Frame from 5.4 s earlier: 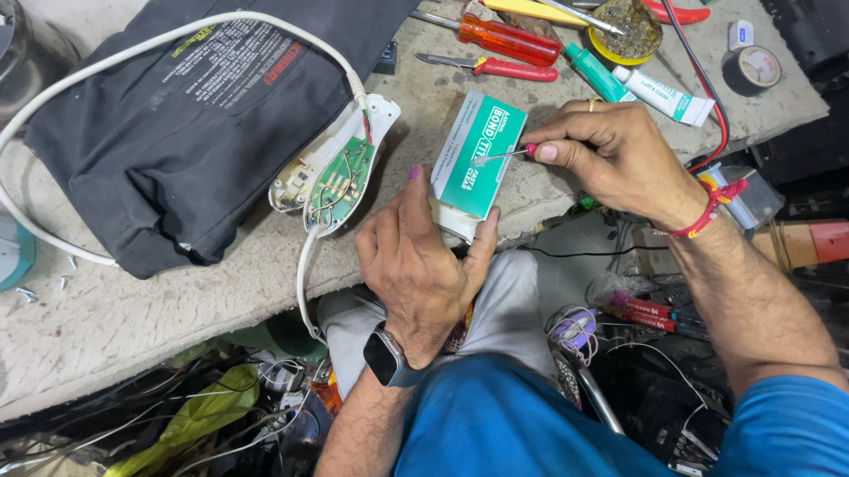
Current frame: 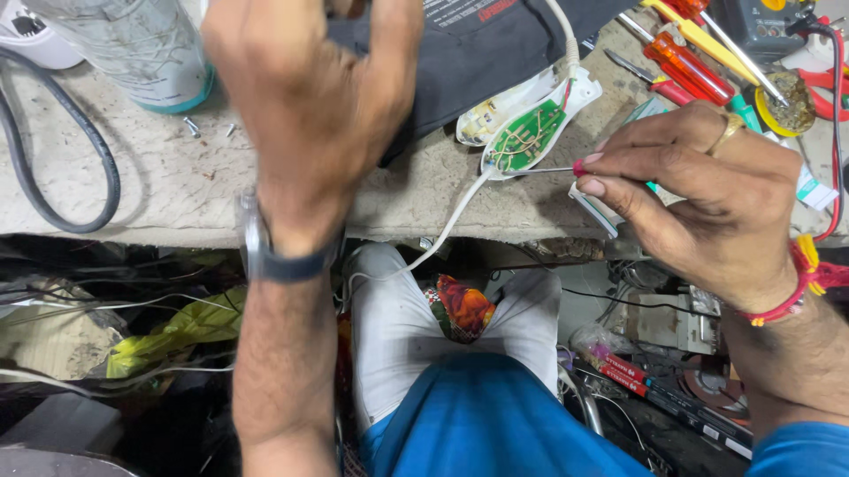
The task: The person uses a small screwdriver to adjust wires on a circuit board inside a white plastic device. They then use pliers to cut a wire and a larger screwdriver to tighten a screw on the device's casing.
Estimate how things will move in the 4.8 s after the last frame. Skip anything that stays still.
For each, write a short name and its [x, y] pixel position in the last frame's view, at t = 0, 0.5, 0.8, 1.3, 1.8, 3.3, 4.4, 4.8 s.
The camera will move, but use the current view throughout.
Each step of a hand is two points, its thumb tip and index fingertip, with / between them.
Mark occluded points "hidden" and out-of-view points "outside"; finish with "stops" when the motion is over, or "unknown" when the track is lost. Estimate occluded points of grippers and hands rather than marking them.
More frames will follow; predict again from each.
small pink-handled screwdriver: [578, 168] [579, 165] [582, 177] [570, 182] [586, 174] [542, 167] [555, 169] [558, 174]
left hand: outside/[366, 6] [471, 239]/[441, 208] [471, 233]/[435, 205] stops
right hand: [577, 178]/[591, 161] [585, 171]/[601, 159] [589, 185]/[604, 171] [579, 197]/[593, 182] [589, 181]/[604, 167] [547, 185]/[559, 159] [558, 185]/[578, 168] [562, 190]/[581, 177]

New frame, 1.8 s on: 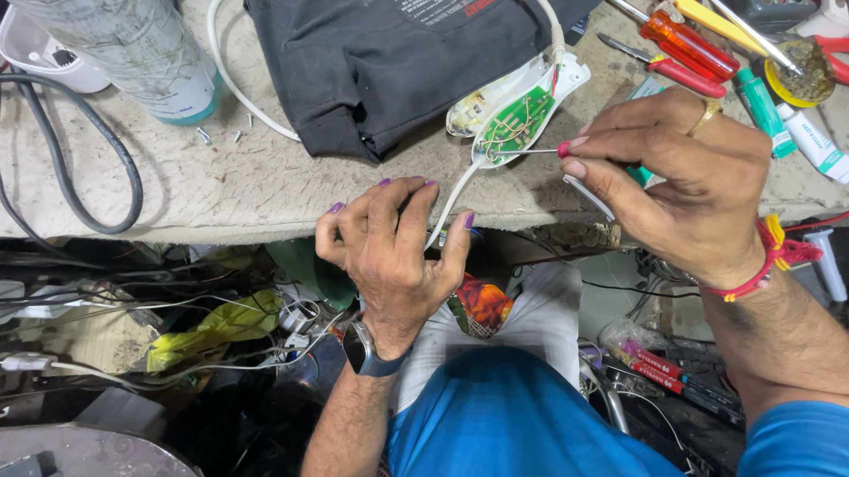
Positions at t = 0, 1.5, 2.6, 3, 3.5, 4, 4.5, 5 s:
small pink-handled screwdriver: [564, 150] [519, 146] [530, 146] [536, 151] [548, 153] [562, 183] [650, 215] [730, 195]
left hand: [466, 216]/[431, 191] [467, 211]/[430, 190] [468, 213]/[430, 193] [468, 213]/[431, 192] [465, 212]/[428, 191] [466, 214]/[429, 192] [473, 226]/[427, 198] [686, 246]/[667, 168]
right hand: [568, 156]/[578, 141] [527, 162]/[533, 136] [536, 162]/[550, 143] [542, 167]/[556, 152] [550, 161]/[571, 148] [549, 192]/[590, 190] [642, 218]/[681, 230] [747, 198]/[739, 190]

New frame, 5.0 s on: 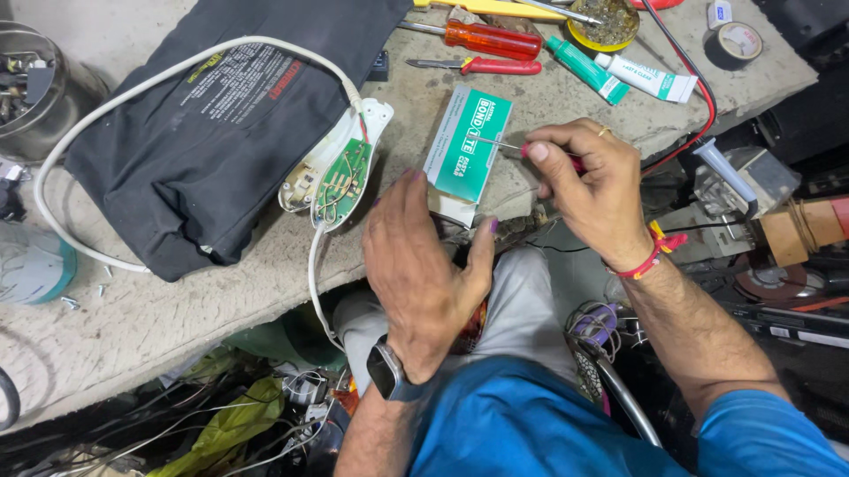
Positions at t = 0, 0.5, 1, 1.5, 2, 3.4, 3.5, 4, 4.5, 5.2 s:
small pink-handled screwdriver: [527, 151] [524, 157] [523, 158] [559, 141] [530, 157] [528, 157] [547, 141] [535, 125] [357, 208] [335, 225]
left hand: [489, 220]/[416, 173] [493, 196]/[404, 149] [493, 200]/[404, 150] [492, 200]/[400, 153] [488, 195]/[398, 150] [487, 194]/[399, 154] [488, 196]/[399, 156] [410, 266]/[311, 253] [211, 260]/[150, 243] [223, 259]/[164, 245]
right hand: [537, 149]/[533, 143] [524, 168]/[528, 151] [538, 177]/[526, 166] [552, 149]/[562, 127] [533, 171]/[531, 151] [540, 150]/[524, 157] [556, 131]/[540, 139] [551, 122]/[535, 123] [367, 216]/[370, 195] [340, 233]/[337, 220]

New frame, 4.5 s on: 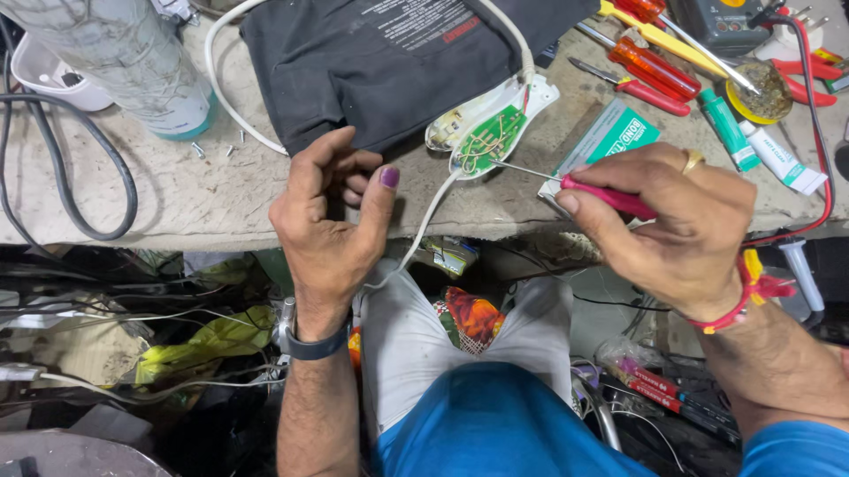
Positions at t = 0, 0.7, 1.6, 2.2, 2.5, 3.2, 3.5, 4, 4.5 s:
small pink-handled screwdriver: [568, 183] [513, 190] [514, 188] [512, 189] [519, 188] [519, 199] stops
left hand: [386, 170]/[347, 129] [393, 174]/[358, 137] stops
right hand: [571, 195]/[593, 176] [510, 200]/[524, 187] [510, 193]/[525, 186] [506, 191]/[520, 185] [517, 193]/[535, 191] [516, 203]/[534, 202] [518, 204]/[534, 202] [512, 208]/[529, 208] [514, 214]/[529, 209]

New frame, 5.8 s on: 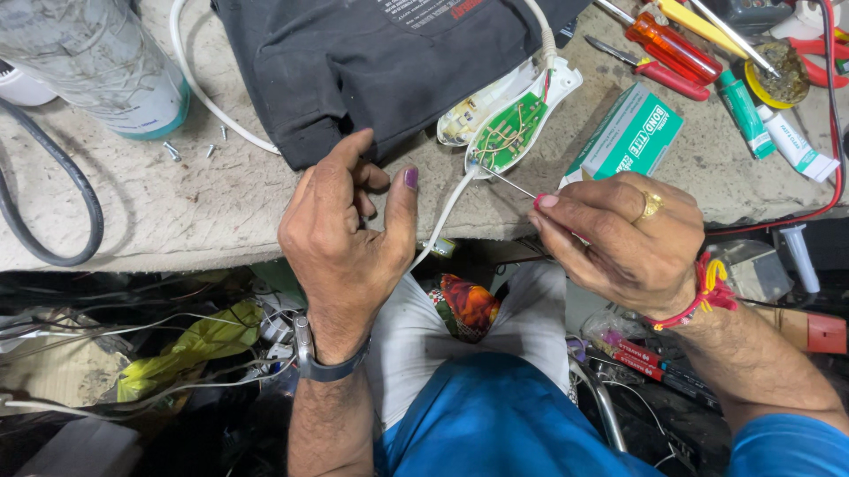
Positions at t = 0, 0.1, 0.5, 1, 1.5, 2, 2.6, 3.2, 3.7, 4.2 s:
small pink-handled screwdriver: [541, 201] [544, 203] [534, 223] [530, 222] [525, 211] [537, 218] [576, 237] [799, 170] [722, 166] hidden
left hand: [405, 173]/[368, 134] [405, 173]/[368, 134] [412, 173]/[370, 132] [456, 213]/[431, 199] [450, 215]/[427, 195] [450, 214]/[427, 195] [445, 210]/[424, 191] [437, 128]/[416, 107] [457, 132]/[440, 100] [444, 124]/[433, 117]
right hand: [536, 218]/[551, 206] [536, 221]/[556, 214] [528, 234]/[546, 233] [522, 232]/[545, 229] [513, 218]/[540, 216] [532, 225]/[554, 224] [571, 243]/[598, 241] [804, 186]/[805, 172] [725, 177]/[725, 167] [685, 125]/[695, 105]

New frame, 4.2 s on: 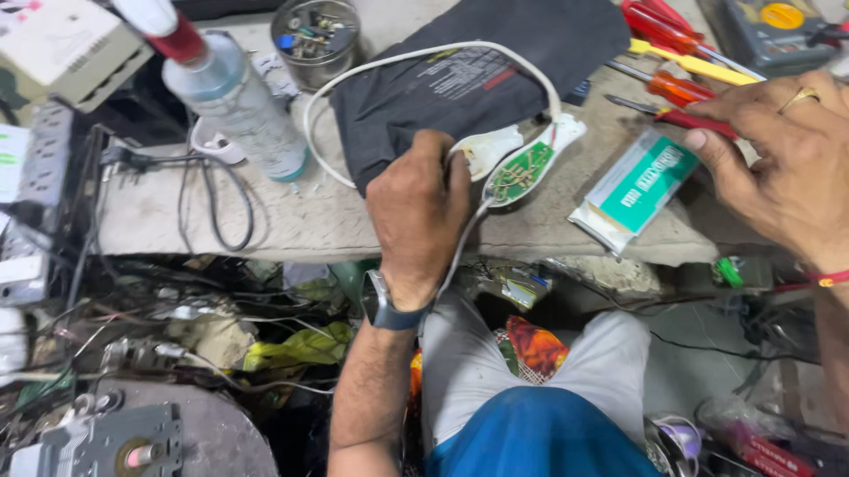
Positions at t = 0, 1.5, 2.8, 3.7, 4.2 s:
white plastic casing cover: [483, 151] [416, 161] stops
left hand: [456, 148]/[445, 143] [529, 192]/[459, 118] [531, 189]/[459, 115] [531, 193]/[466, 121] [532, 187]/[448, 121]
right hand: [690, 137]/[696, 120] [540, 86]/[539, 71] [573, 103]/[576, 88] [575, 110]/[574, 90] [574, 80]/[586, 63]

